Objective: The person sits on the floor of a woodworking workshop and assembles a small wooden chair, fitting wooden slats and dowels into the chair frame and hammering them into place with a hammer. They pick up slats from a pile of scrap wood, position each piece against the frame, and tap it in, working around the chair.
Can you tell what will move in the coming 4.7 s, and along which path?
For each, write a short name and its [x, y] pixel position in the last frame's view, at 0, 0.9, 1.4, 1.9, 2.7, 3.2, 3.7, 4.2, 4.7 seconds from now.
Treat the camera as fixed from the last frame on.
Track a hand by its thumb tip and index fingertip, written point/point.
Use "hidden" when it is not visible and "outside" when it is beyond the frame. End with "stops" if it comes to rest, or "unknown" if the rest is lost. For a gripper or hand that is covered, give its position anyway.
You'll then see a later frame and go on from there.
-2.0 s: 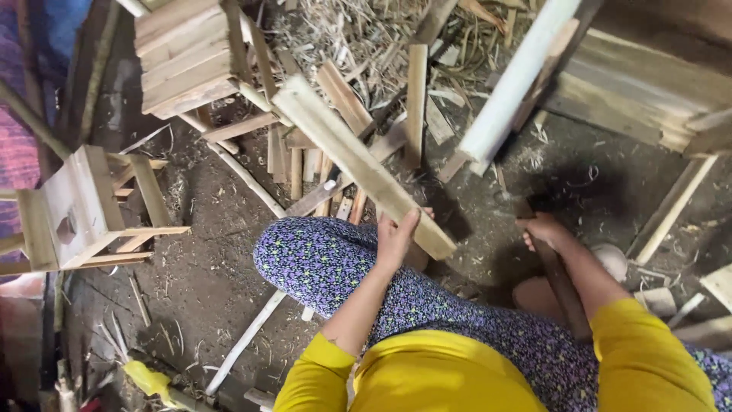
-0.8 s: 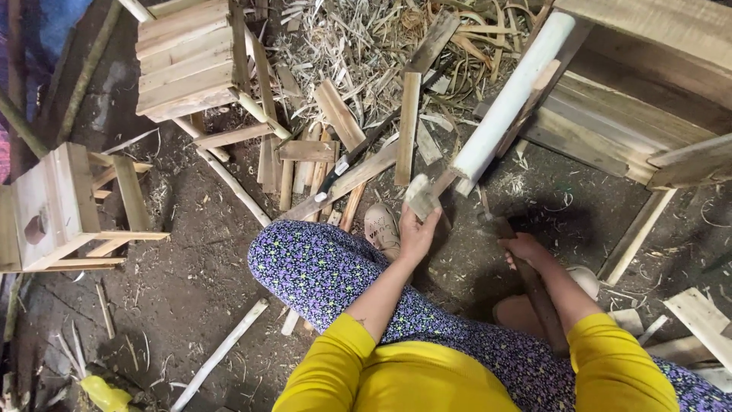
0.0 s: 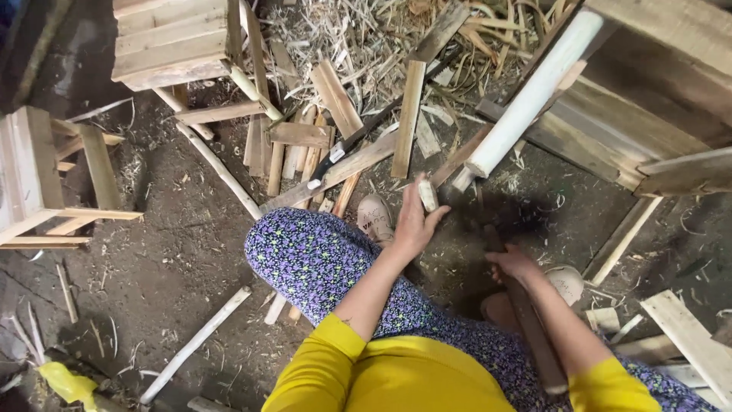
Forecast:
pale flat wooden slat: [429, 199] [464, 230] [464, 234] [456, 233] [462, 239] [460, 238] [495, 271] [524, 266] [493, 262]
hammer with dark wooden handle: [517, 298] [533, 328] [530, 318] [536, 317] [527, 330] [519, 337] [511, 347] [534, 338] [520, 344]
left hand: [448, 208]/[423, 171] [464, 240]/[464, 207] [474, 245]/[473, 211] [474, 244]/[470, 212] [472, 199]/[474, 198] [490, 202]/[485, 202] [561, 307]/[543, 280] [504, 344]/[501, 327] [414, 221]/[419, 204]
right hand: [489, 257]/[499, 252] [513, 318]/[538, 279] [518, 317]/[543, 272] [525, 312]/[548, 264] [505, 314]/[531, 273] [507, 305]/[532, 282] [493, 295]/[497, 302] [567, 280]/[526, 287] [555, 280]/[512, 272]

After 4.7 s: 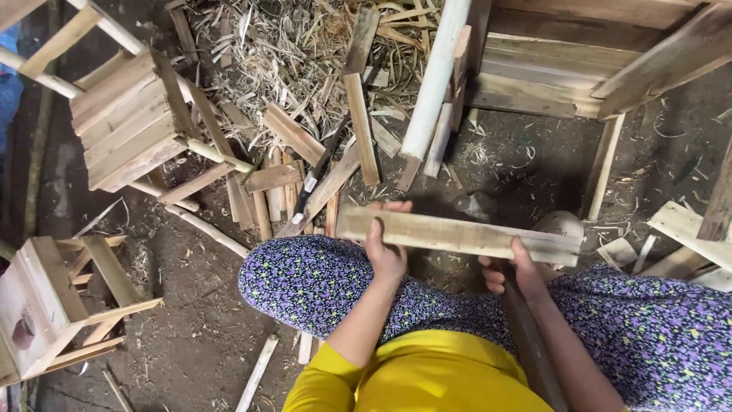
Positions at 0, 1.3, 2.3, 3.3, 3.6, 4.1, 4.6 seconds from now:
pale flat wooden slat: [460, 236] [320, 204] [304, 201] [202, 248] [521, 152] [574, 137] [538, 153]
hammer with dark wooden handle: [514, 303] [458, 277] [486, 275] [480, 268] stops
left hand: [371, 222]/[374, 205] [300, 179]/[300, 169] [231, 184]/[243, 162] [271, 319]/[205, 205] [620, 240]/[610, 268] [608, 251]/[650, 267] [464, 46]/[452, 13]
right hand: [523, 233]/[485, 240] [451, 279]/[439, 243] [461, 255]/[467, 231] [472, 223]/[471, 204] [532, 217]/[520, 201] [615, 191]/[611, 108] [582, 225]/[581, 136]

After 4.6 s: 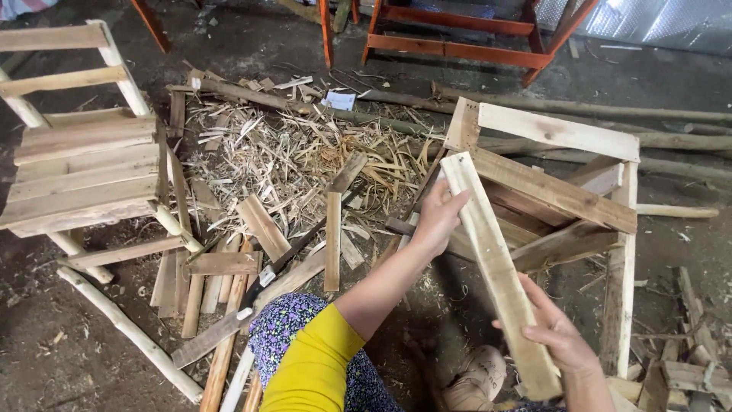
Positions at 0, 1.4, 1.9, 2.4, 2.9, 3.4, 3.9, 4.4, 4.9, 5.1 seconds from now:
pale flat wooden slat: [498, 272] [493, 299] [487, 295] [483, 293] [482, 293] [479, 292] [480, 284] [485, 275] [500, 285] [505, 289]
left hand: [466, 195]/[457, 176] [492, 203]/[498, 216] [482, 206]/[493, 211] [479, 206]/[491, 210] [476, 205]/[489, 209] [473, 204]/[491, 212] [464, 197]/[494, 213] [497, 220]/[487, 198] [525, 260]/[525, 227] [526, 282]/[536, 242]
right hand: [523, 329]/[518, 271] [477, 357]/[463, 301] [475, 351]/[464, 302] [467, 350]/[463, 302] [465, 347]/[461, 318] [461, 346]/[465, 310] [461, 339]/[478, 303] [462, 331]/[489, 300] [468, 326]/[493, 304] [470, 321]/[486, 309]

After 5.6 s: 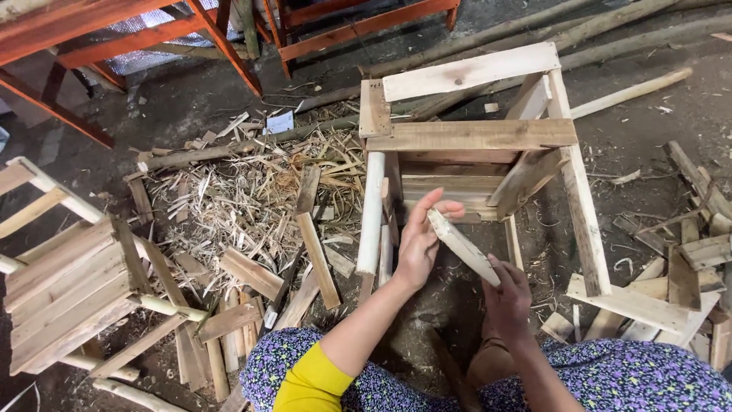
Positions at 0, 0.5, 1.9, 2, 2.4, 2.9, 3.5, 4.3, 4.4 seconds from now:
pale flat wooden slat: [465, 248] [468, 243] [453, 188] [453, 185] [476, 186] [448, 221] [449, 230] [421, 250] [420, 247]
hammer with dark wooden handle: [446, 360] [446, 360] [446, 360] [446, 360] [446, 360] [446, 360] [446, 360] [475, 359] [483, 354]
left hand: [438, 238]/[444, 191] [458, 227]/[452, 198] [434, 190]/[436, 183] [435, 190]/[434, 181] [429, 191]/[425, 182] [435, 186]/[440, 190] [468, 248]/[439, 225] [429, 250]/[418, 246] [427, 250]/[414, 230]
right hand: [484, 277]/[491, 259] [471, 289]/[475, 268] [493, 220]/[478, 176] [492, 215]/[478, 172] [492, 206]/[480, 165] [447, 265]/[470, 229] [441, 310]/[456, 302] [447, 323]/[448, 326] [459, 311]/[459, 313]

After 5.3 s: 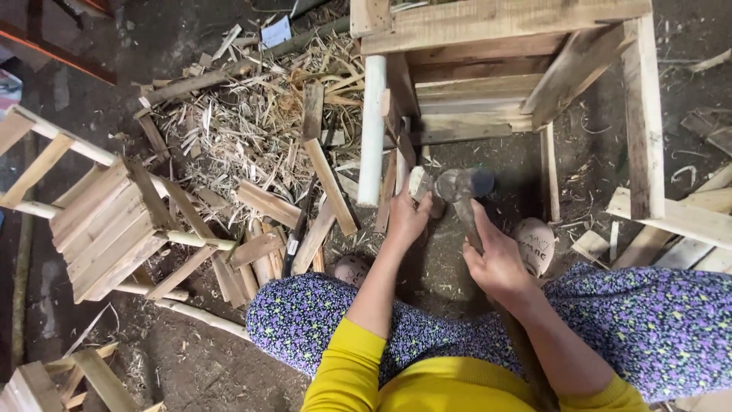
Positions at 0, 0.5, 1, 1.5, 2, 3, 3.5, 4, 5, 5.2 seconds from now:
pale flat wooden slat: [422, 189] [420, 187] [426, 186] [419, 201] [421, 249] [478, 243] [484, 232] [402, 242] [419, 268] [415, 281]
hammer with dark wooden handle: [494, 269] [484, 273] [491, 275] [497, 294] [502, 311] [518, 330] [516, 304] [525, 299] [517, 296] [520, 294]
left hand: [432, 196]/[424, 176] [424, 195]/[417, 173] [431, 197]/[424, 171] [428, 196]/[419, 183] [436, 209]/[427, 213] [461, 243]/[438, 224] [449, 273]/[436, 266] [403, 268]/[397, 256] [413, 299]/[413, 282] [408, 308]/[412, 287]
right hand: [466, 245]/[473, 196] [464, 249]/[472, 202] [468, 243]/[479, 196] [478, 259]/[485, 223] [477, 268]/[486, 235] [477, 248]/[475, 263] [484, 227]/[484, 226] [482, 253]/[491, 232] [473, 271]/[459, 238] [480, 266]/[467, 235]

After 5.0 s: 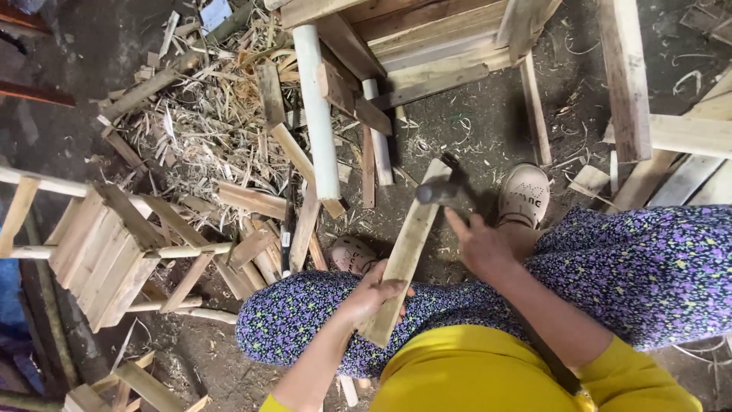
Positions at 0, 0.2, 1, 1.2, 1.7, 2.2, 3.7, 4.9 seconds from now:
pale flat wooden slat: [406, 250] [404, 264] [406, 236] [411, 220] [439, 208] [450, 192] [460, 187] [457, 190]
hammer with dark wooden handle: [501, 280] [503, 278] [465, 245] [455, 277] stops
left hand: [403, 284]/[404, 264] [399, 294]/[402, 269] [405, 268]/[406, 256] [409, 272]/[408, 243] [422, 283]/[423, 237] [422, 273]/[417, 238] [430, 265]/[421, 242] [432, 268]/[425, 239]
right hand: [468, 240]/[449, 207] [476, 234]/[458, 202] [449, 200]/[462, 186] [456, 169]/[464, 156] [479, 126]/[497, 92] [486, 128]/[502, 83] [482, 164]/[501, 86] [469, 173]/[490, 89]

